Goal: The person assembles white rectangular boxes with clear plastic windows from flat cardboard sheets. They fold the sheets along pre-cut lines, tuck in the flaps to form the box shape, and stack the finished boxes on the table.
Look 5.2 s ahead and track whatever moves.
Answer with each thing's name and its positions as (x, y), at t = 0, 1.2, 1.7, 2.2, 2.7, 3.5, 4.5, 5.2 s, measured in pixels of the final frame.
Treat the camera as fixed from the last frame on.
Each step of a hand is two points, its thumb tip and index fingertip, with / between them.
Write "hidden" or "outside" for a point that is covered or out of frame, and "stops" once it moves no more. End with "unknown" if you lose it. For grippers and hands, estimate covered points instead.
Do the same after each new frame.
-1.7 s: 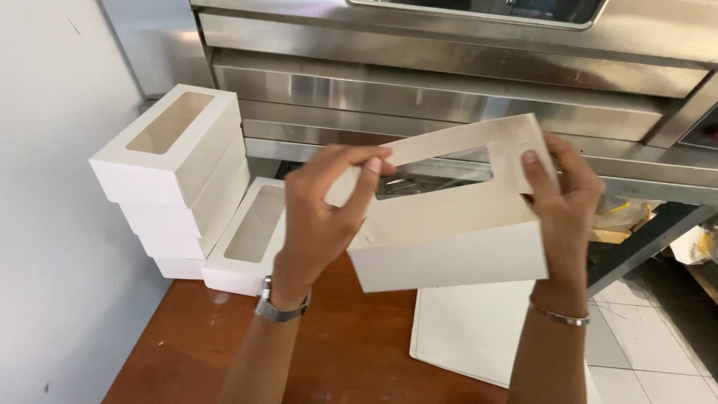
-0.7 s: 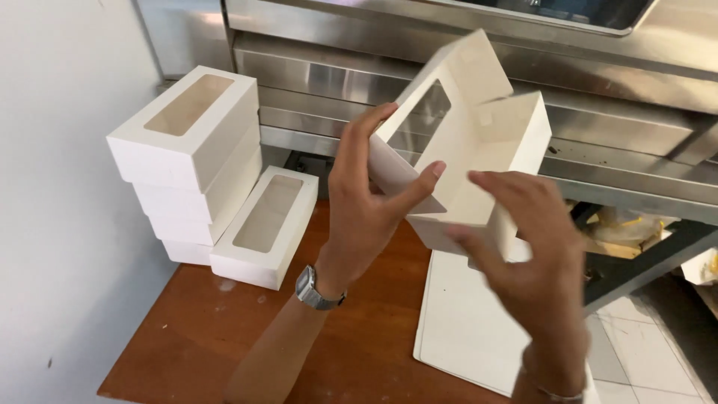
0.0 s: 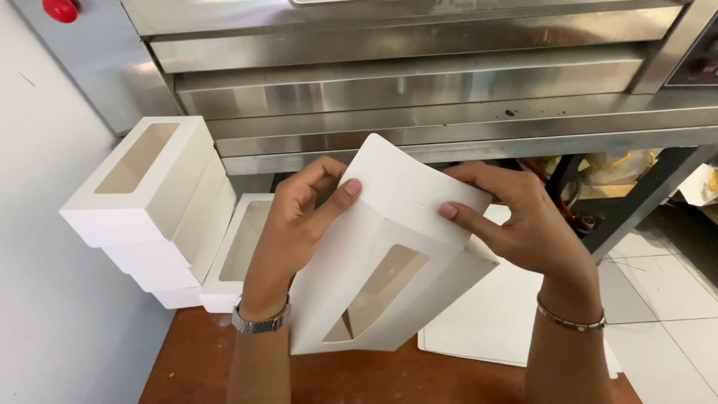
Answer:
white window box: (387, 252) (391, 228) (410, 256) (347, 299) (392, 247) (372, 246) (386, 234) (384, 239)
left hand: (357, 180)/(355, 198) (455, 248)/(443, 256) (444, 309)/(445, 305) (412, 345)/(403, 326) (436, 304)/(431, 302) (437, 291)/(432, 293) (429, 297)/(426, 285) (433, 301)/(437, 290)
right hand: (443, 207)/(436, 186) (493, 250)/(512, 224) (460, 331)/(461, 335) (446, 343)/(438, 328) (453, 313)/(447, 303) (446, 293)/(444, 290) (443, 290)/(441, 296) (440, 294)/(438, 303)

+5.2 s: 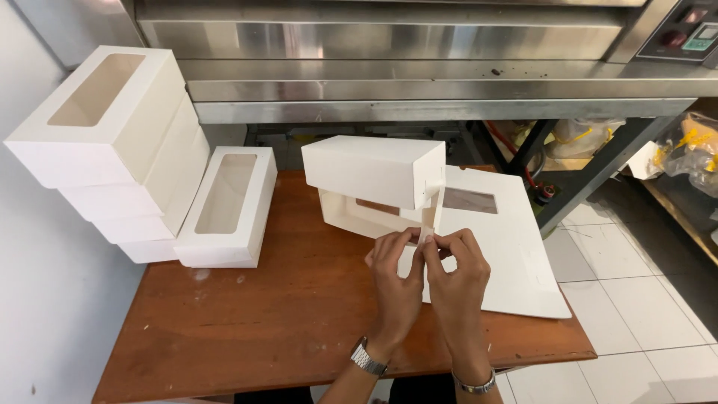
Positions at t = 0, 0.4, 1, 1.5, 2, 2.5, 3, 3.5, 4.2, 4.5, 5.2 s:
white window box: (376, 185) (383, 183) (379, 184) (352, 192) (347, 195) (347, 192) (375, 183) (449, 263) (456, 298) (473, 273) (468, 255)
left hand: (423, 245)/(427, 235) (423, 240)/(424, 232) (422, 244)/(431, 226) (422, 237)/(417, 223) (421, 238)/(424, 228) (417, 234)/(420, 225) (412, 248)/(402, 237) (378, 285)/(392, 287) (385, 243)/(385, 211) (391, 242)/(394, 218) (384, 239)/(387, 225)
right hand: (429, 238)/(426, 247) (428, 239)/(427, 244) (430, 241)/(427, 245) (424, 239)/(422, 240) (430, 242)/(425, 239) (425, 240)/(419, 237) (400, 285)/(388, 263) (432, 277)/(424, 276) (395, 232)/(393, 219) (393, 231)/(399, 214) (399, 228)/(391, 222)

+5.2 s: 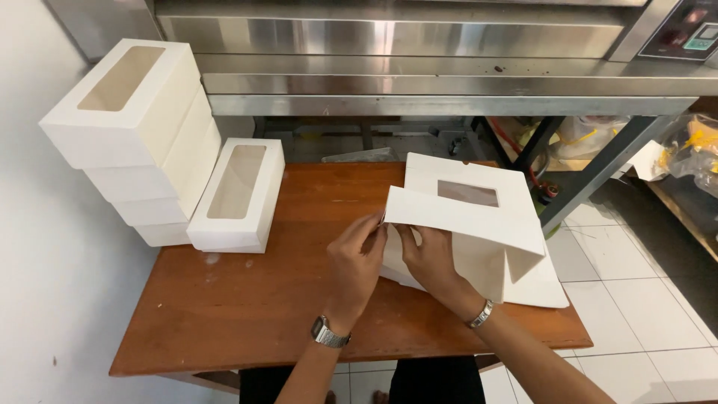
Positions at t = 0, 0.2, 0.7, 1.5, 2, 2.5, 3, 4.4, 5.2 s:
white window box: (462, 241) (460, 238) (425, 231) (387, 188) (383, 192) (381, 193) (381, 201) (378, 188) (379, 187)
left hand: (382, 225)/(386, 211) (382, 224)/(382, 213) (351, 203)/(350, 200) (332, 185)/(326, 158) (327, 177)/(319, 179) (319, 185)/(319, 164) (322, 203)/(325, 169) (360, 192)/(327, 164) (353, 199)/(320, 170)
right hand: (398, 216)/(390, 210) (399, 217)/(392, 213) (387, 256)/(371, 240) (435, 185)/(437, 160) (434, 180)/(438, 189) (433, 190)/(437, 162) (439, 215)/(426, 175) (436, 190)/(432, 170) (435, 220)/(436, 180)

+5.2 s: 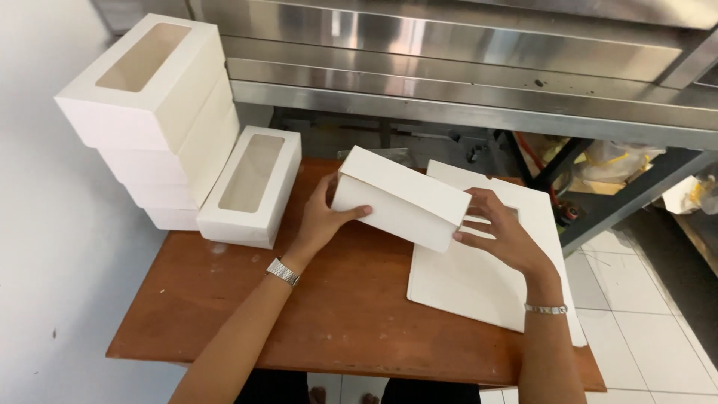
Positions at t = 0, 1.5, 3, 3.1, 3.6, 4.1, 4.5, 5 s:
white window box: (402, 199) (353, 148) (102, 24) (104, 23) (156, 32) (156, 32) (156, 32) (94, 15)
left hand: (373, 210)/(342, 173) (298, 187)/(227, 98) (159, 68)/outside (162, 70)/outside (408, 276)/(406, 248) (390, 231)/(391, 218) (282, 104)/(180, 3) (159, 71)/(96, 22)
right hand: (458, 241)/(463, 199) (552, 185)/(501, 178) (510, 183)/(480, 189) (510, 184)/(480, 189) (520, 223)/(560, 230) (530, 236)/(550, 225) (516, 219)/(544, 211) (540, 194)/(560, 190)

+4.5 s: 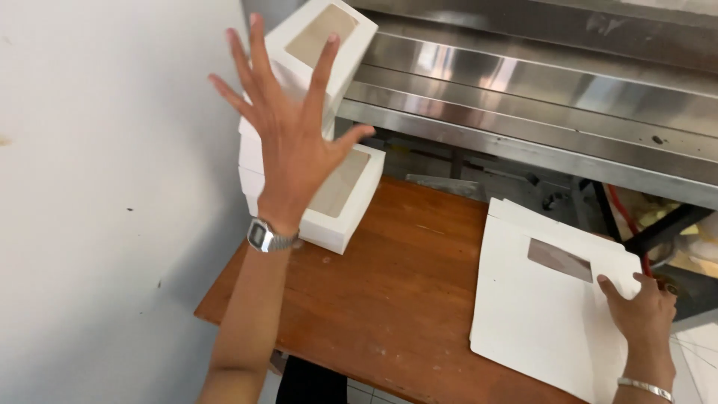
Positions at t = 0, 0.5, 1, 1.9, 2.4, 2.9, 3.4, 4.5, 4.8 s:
white window box: (320, 50) (275, 42) (269, 46) (239, 22) (96, 240) (192, 287) (201, 253) stops
white window box: (314, 101) (314, 101) (314, 101) (251, 107) (246, 234) (242, 323) (218, 316) (237, 294) (240, 291)
left hand: (392, 125)/(334, 36) (298, 86)/(265, 45) (252, 64)/(204, 2) (144, 34)/(223, 41) (9, 397)/(88, 300) (117, 356)/(126, 310) (157, 316)/(162, 277) (214, 338)/(120, 295) (206, 334)/(123, 292)
right hand: (601, 278)/(638, 277) (636, 256)/(662, 256) (308, 116)/(354, 61) (220, 57)/(311, 3) outside/(169, 244) (166, 380)/(233, 285) (189, 354)/(237, 275) (192, 345)/(239, 275) (194, 353)/(241, 276)

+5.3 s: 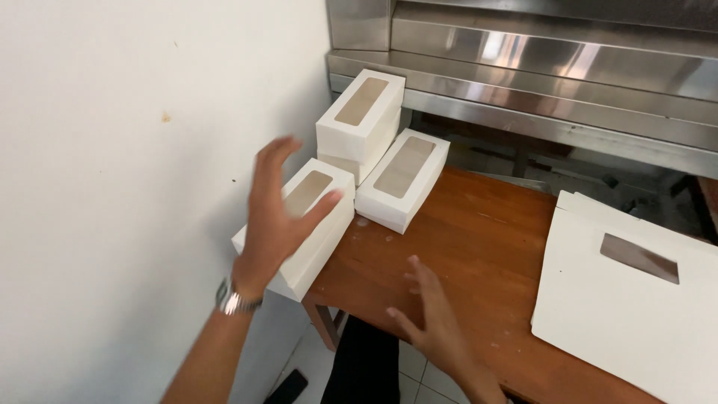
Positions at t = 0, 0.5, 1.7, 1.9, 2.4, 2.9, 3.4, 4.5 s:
flat white cardboard sheet with window: (630, 301) (630, 301) (651, 235) (600, 218) (573, 213) (569, 221) (569, 246) (540, 253)
left hand: (337, 191)/(298, 143) (373, 137)/(344, 90) (561, 245)/(545, 222) (543, 246)/(542, 236) (547, 260)/(541, 241) (543, 262)/(533, 244) (529, 311)/(507, 333) (565, 349)/(571, 343)
right hand: (390, 310)/(413, 257) (528, 346)/(552, 306) outside (712, 229)/outside (544, 287)/(547, 266) (633, 281)/(607, 315) (642, 364)/(637, 349) (596, 352)/(589, 344)

